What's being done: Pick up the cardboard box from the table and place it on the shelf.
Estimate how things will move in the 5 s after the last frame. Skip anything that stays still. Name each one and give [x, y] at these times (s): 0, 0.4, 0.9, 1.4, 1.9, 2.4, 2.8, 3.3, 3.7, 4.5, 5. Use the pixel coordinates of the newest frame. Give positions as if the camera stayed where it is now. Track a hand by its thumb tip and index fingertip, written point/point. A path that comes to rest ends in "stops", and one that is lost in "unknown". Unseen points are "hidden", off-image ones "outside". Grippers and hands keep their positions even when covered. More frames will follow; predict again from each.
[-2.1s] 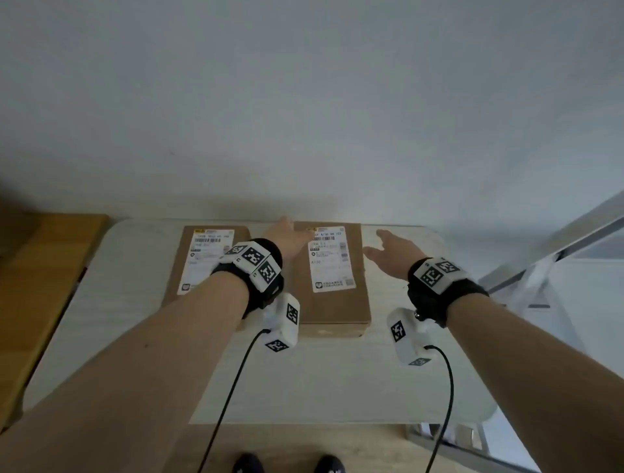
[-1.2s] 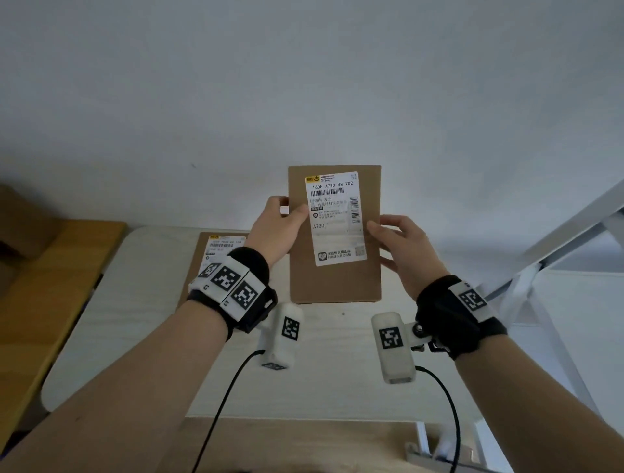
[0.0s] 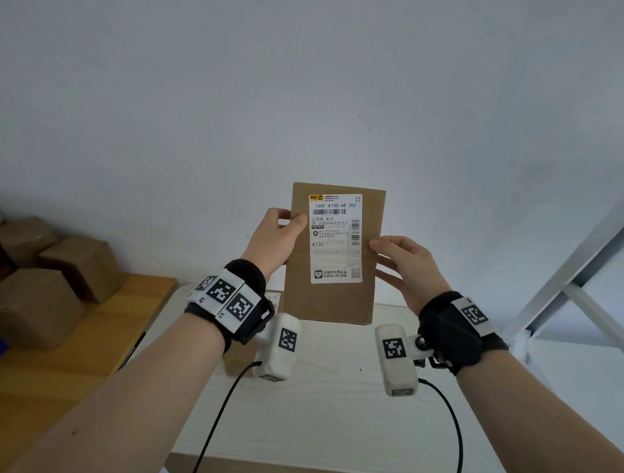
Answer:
larger cardboard box with shipping label: [334, 253] [334, 252] [347, 265] [334, 326] [358, 427] outside hidden hidden hidden hidden hidden
left hand: [304, 211]/[297, 214] [302, 210]/[297, 212] [308, 227]/[308, 227] [295, 296]/[294, 289] [305, 382]/[307, 365] outside unknown
right hand: [371, 242]/[376, 240] [370, 240]/[377, 241] [379, 254]/[384, 252] [360, 310]/[361, 305] [393, 403]/[391, 380] outside unknown

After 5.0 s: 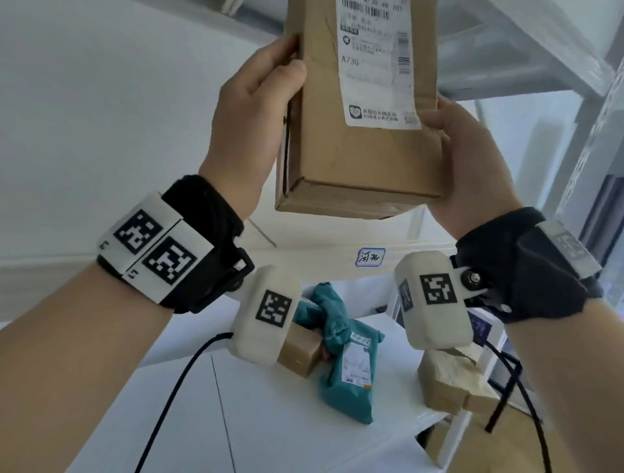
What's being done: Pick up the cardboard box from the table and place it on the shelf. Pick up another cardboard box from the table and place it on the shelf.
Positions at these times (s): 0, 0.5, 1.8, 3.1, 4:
larger cardboard box with shipping label: [361, 102] [466, 137] [395, 195] [384, 198] hidden
left hand: [293, 70]/[311, 47] [366, 104]/[356, 89] [364, 145]/[324, 148] [128, 245]/[78, 186] unknown
right hand: [418, 123]/[394, 90] [449, 150]/[422, 110] [375, 164]/[374, 168] [174, 225]/[148, 218] unknown

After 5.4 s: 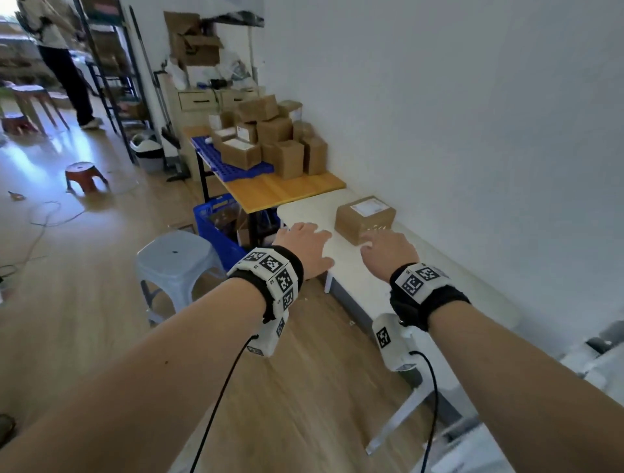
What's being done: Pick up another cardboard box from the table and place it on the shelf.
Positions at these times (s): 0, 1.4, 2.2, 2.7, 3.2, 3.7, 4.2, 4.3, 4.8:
smaller cardboard box with shipping label: [365, 219] [365, 219] [367, 214] [378, 166] [386, 129] [383, 122] [381, 122] stops
left hand: [333, 258]/[328, 231] [359, 195]/[359, 188] [368, 196]/[364, 206] [379, 147]/[378, 157] [387, 108]/[385, 117] [385, 101]/[384, 109] [383, 101]/[383, 109] stops
right hand: [367, 246]/[359, 237] [377, 208]/[383, 217] [376, 204]/[380, 217] [391, 158]/[400, 166] [406, 120]/[412, 125] [405, 112]/[411, 116] [402, 114]/[409, 116] stops

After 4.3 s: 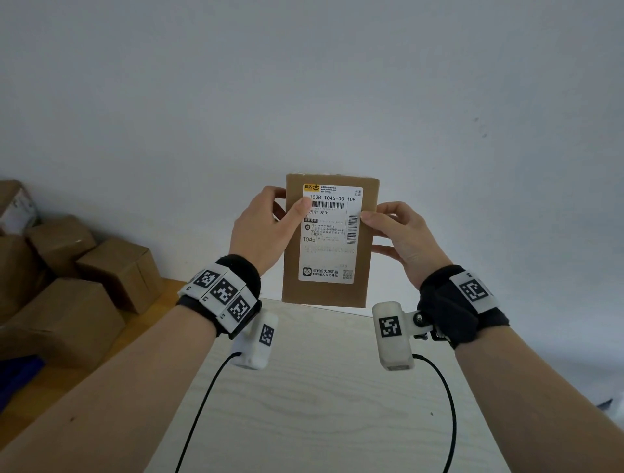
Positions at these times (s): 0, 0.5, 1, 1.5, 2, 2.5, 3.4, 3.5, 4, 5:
smaller cardboard box with shipping label: [330, 241] [324, 241] [337, 248] [420, 299] outside hidden hidden hidden hidden hidden
left hand: [308, 195]/[295, 197] [303, 195]/[289, 198] [316, 199]/[307, 204] [401, 261]/[394, 254] outside unknown
right hand: [361, 212]/[375, 214] [354, 213]/[369, 215] [368, 227]/[379, 226] [450, 295]/[465, 279] outside unknown

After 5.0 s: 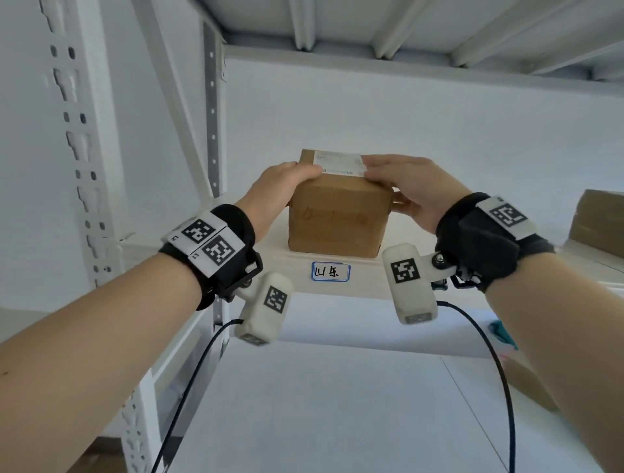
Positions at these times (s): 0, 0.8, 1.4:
left hand: [326, 165]/[328, 179] [323, 165]/[324, 184] [322, 182]/[282, 176]
right hand: [362, 173]/[356, 160] [360, 171]/[353, 171] [373, 177]/[380, 199]

